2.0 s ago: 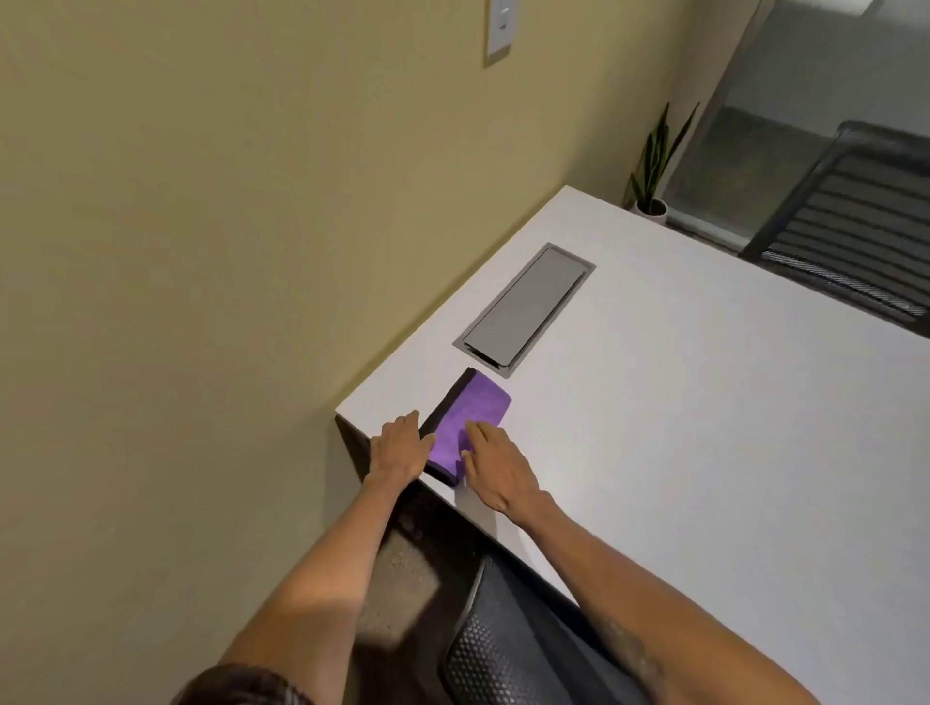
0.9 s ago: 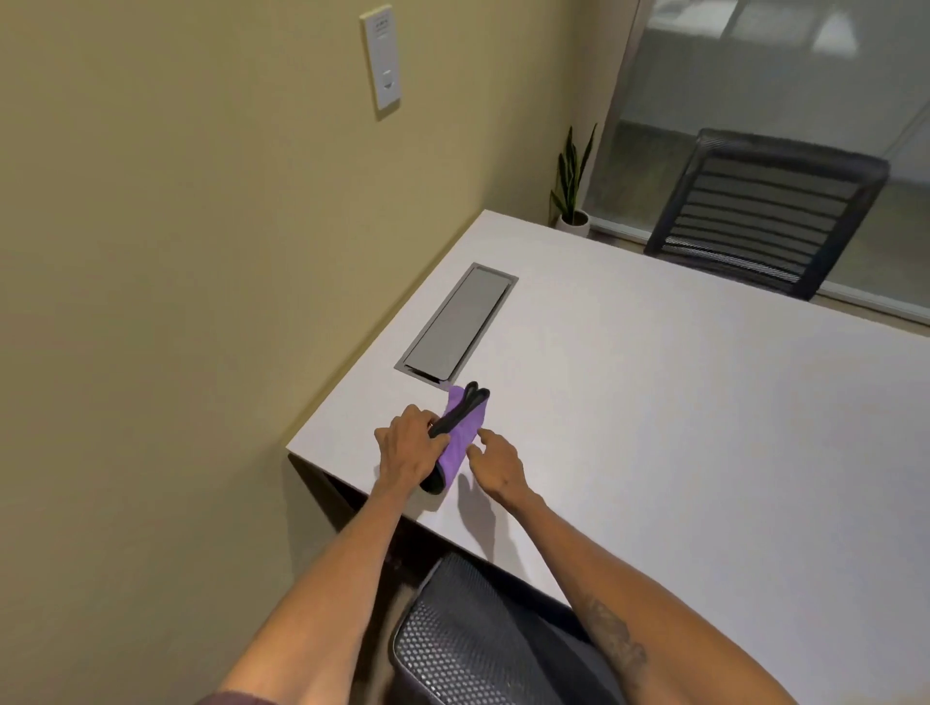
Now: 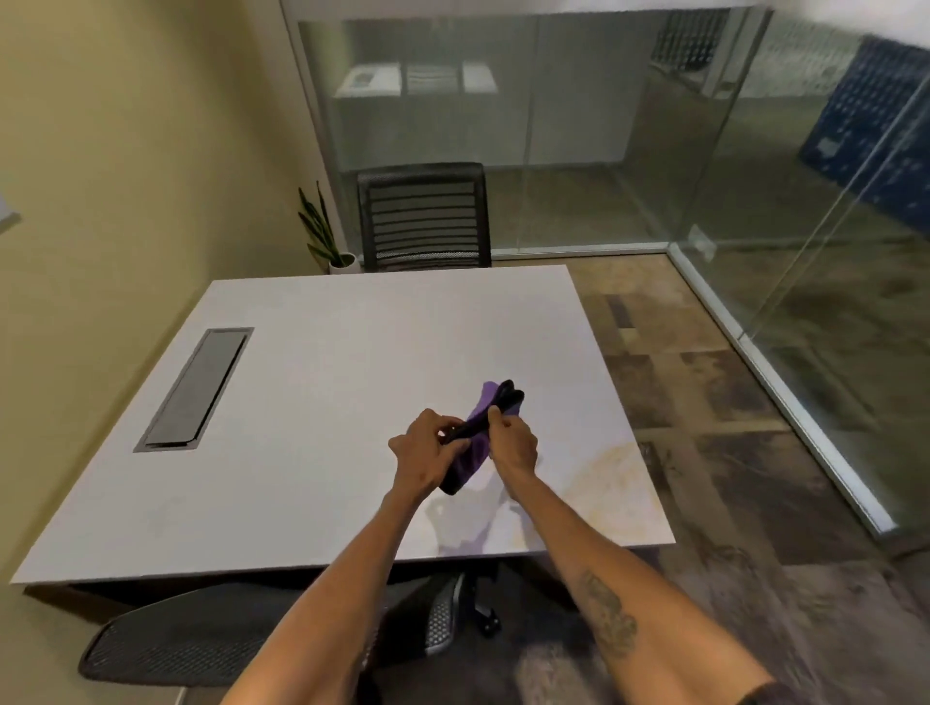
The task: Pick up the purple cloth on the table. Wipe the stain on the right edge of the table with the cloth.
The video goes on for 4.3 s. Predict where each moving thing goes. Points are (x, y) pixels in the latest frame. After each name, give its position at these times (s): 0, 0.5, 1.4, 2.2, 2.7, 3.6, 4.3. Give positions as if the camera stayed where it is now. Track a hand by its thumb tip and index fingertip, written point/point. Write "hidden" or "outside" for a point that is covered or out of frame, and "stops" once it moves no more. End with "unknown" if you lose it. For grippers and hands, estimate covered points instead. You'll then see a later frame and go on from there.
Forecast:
purple cloth with black trim: (480, 433) (633, 455) (694, 519) (676, 524) (667, 465) (696, 545) (667, 567)
left hand: (466, 436)/(466, 428) (629, 481)/(629, 468) (508, 479)/(502, 458) (496, 472)/(495, 457) stops
right hand: (496, 410)/(489, 429) (633, 450)/(640, 451) (689, 504)/(689, 499) (660, 502)/(655, 496) (656, 444)/(651, 444) (685, 528)/(675, 521) (668, 537)/(667, 532)

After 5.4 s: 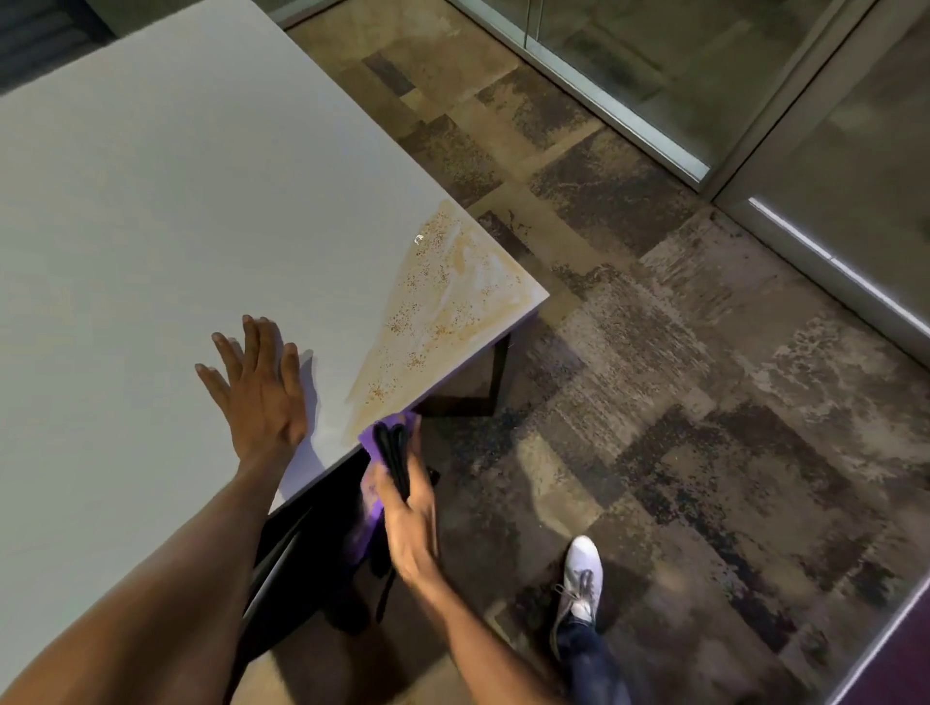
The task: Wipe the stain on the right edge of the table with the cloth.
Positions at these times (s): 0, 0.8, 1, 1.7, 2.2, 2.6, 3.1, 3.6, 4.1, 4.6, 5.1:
purple cloth with black trim: (381, 480) (475, 390) (514, 352) (580, 307) (542, 282) (507, 244) (476, 211) (504, 217) (474, 210) (443, 172) (466, 230)
left hand: (283, 349)/(262, 327) (283, 347)/(259, 323) (285, 347)/(260, 323) (282, 351)/(262, 325) (292, 358)/(279, 322) (299, 349)/(286, 320) (296, 349)/(287, 315) (349, 252)/(332, 222) (364, 224)/(342, 199) (347, 235)/(334, 209) (341, 275)/(334, 246)
right hand: (375, 464)/(403, 419) (490, 361)/(506, 331) (532, 321)/(549, 292) (561, 265)/(555, 264) (530, 240)/(529, 244) (497, 203)/(506, 215) (468, 166)/(465, 174) (493, 174)/(490, 184) (468, 165)/(463, 186) (415, 159)/(400, 140) (448, 245)/(432, 216)

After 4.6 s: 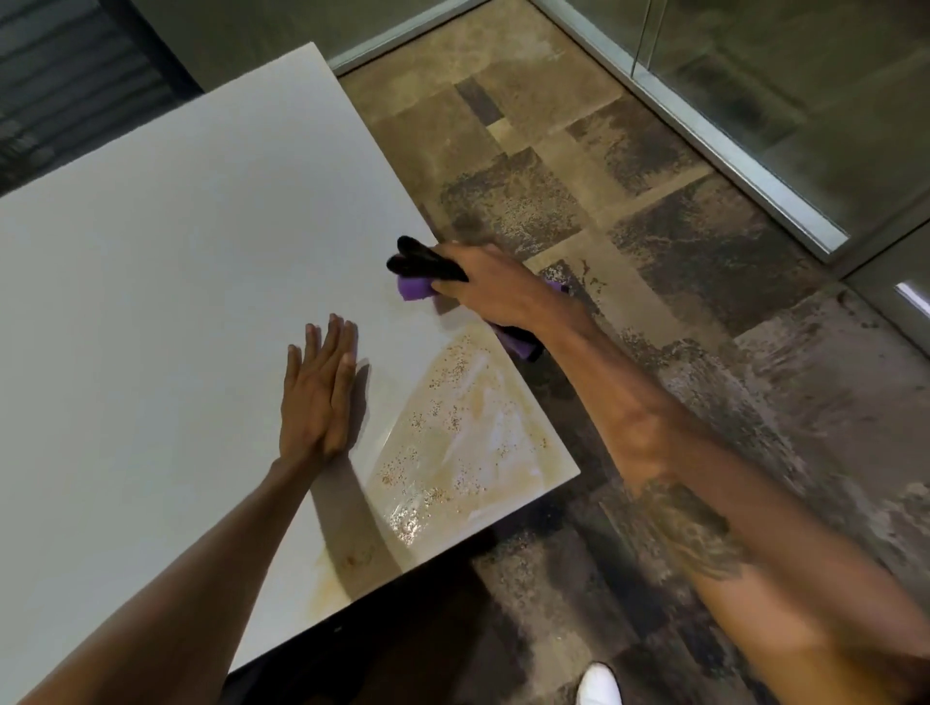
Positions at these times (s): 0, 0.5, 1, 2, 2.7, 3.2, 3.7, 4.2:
purple cloth with black trim: (472, 295) (489, 369) (517, 493) (458, 420) (441, 487) (446, 457) (380, 528) (434, 506)
left hand: (351, 360)/(347, 322) (325, 427)/(336, 371) (263, 513)/(277, 459) (259, 509)/(254, 455) (246, 514)/(247, 458) (237, 534)/(237, 480) (235, 534)/(232, 479) (229, 531)/(227, 480)
right hand: (438, 283)/(427, 254) (463, 389)/(453, 344) (486, 500)/(491, 456) (409, 376)/(431, 333) (382, 492)/(372, 433) (388, 426)/(392, 374) (319, 538)/(312, 480) (378, 483)/(370, 431)

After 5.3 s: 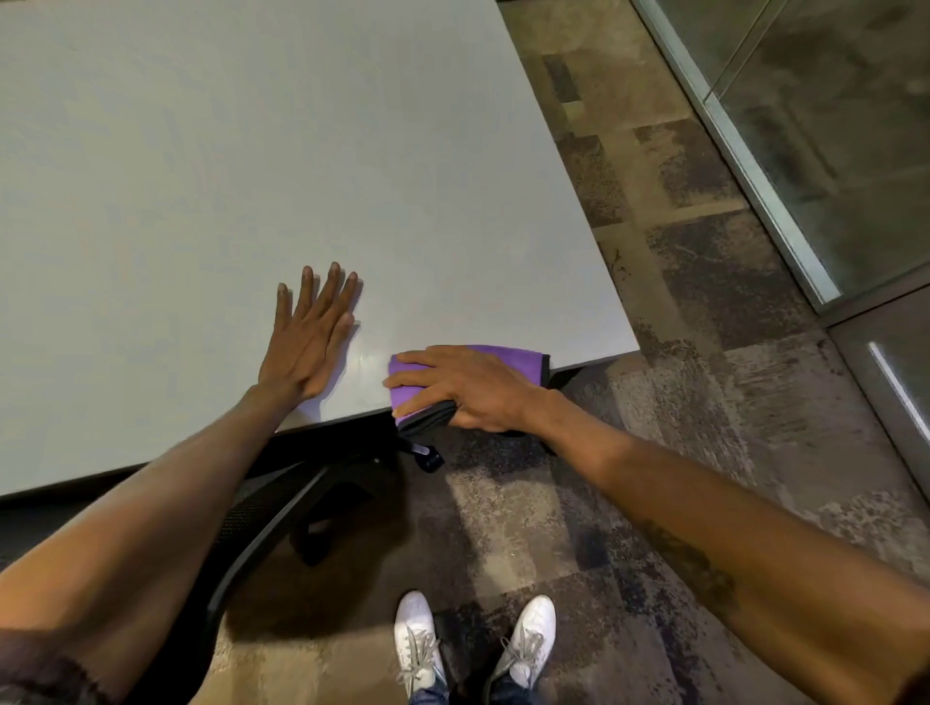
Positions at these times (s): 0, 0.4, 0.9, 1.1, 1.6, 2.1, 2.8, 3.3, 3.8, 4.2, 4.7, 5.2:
purple cloth with black trim: (468, 384) (584, 357) (556, 372) (498, 383) (416, 404) (515, 376) (717, 365) (662, 346) (605, 274) (590, 190) (569, 257) (550, 324)
right hand: (448, 409)/(401, 403) (546, 390)/(517, 374) (499, 405)/(481, 386) (447, 419)/(424, 402) (382, 442)/(342, 426) (487, 417)/(451, 404) (674, 380)/(658, 358) (653, 310)/(646, 294) (618, 227)/(633, 212) (579, 160)/(583, 150) (550, 227)/(541, 222) (547, 284)/(548, 267)

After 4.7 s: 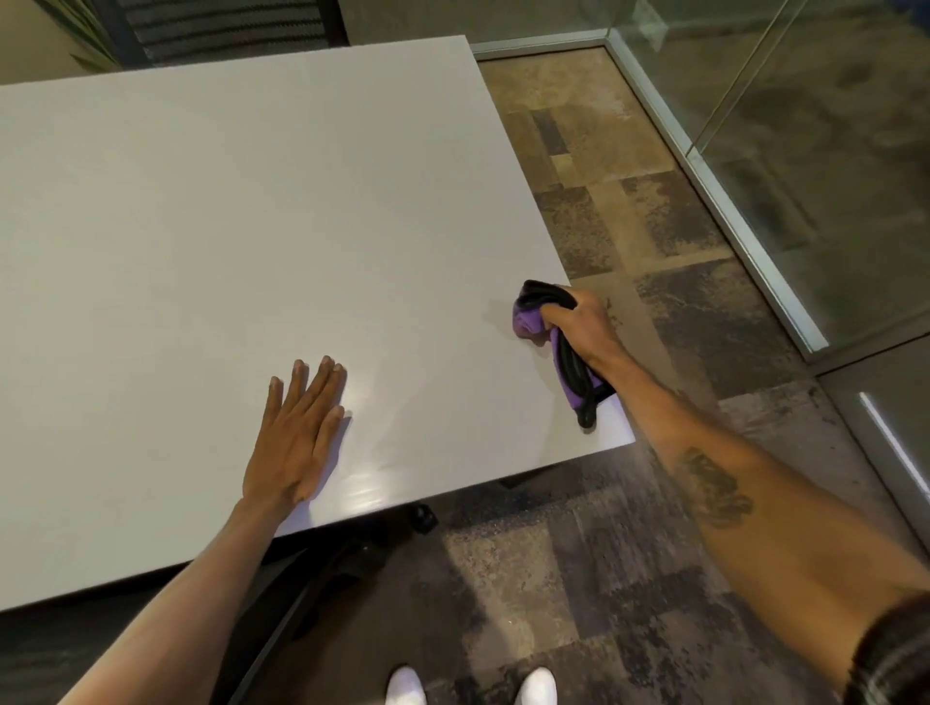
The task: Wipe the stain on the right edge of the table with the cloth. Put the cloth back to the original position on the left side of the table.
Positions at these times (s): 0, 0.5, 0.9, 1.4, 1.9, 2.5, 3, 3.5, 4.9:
purple cloth with black trim: (562, 349) (545, 421) (531, 372) (461, 414) (379, 550) (378, 464) (283, 389) outside outside
left hand: (335, 408)/(333, 368) (335, 413)/(335, 371) (332, 409)/(334, 370) (326, 408)/(328, 368) (299, 413)/(300, 378) (252, 363)/(272, 361) (204, 298)/(225, 253) outside outside
right hand: (543, 320)/(534, 313) (541, 382)/(542, 362) (535, 331)/(544, 314) (431, 379)/(415, 358) (334, 518)/(323, 505) (371, 409)/(368, 405) (287, 286)/(304, 314) outside outside

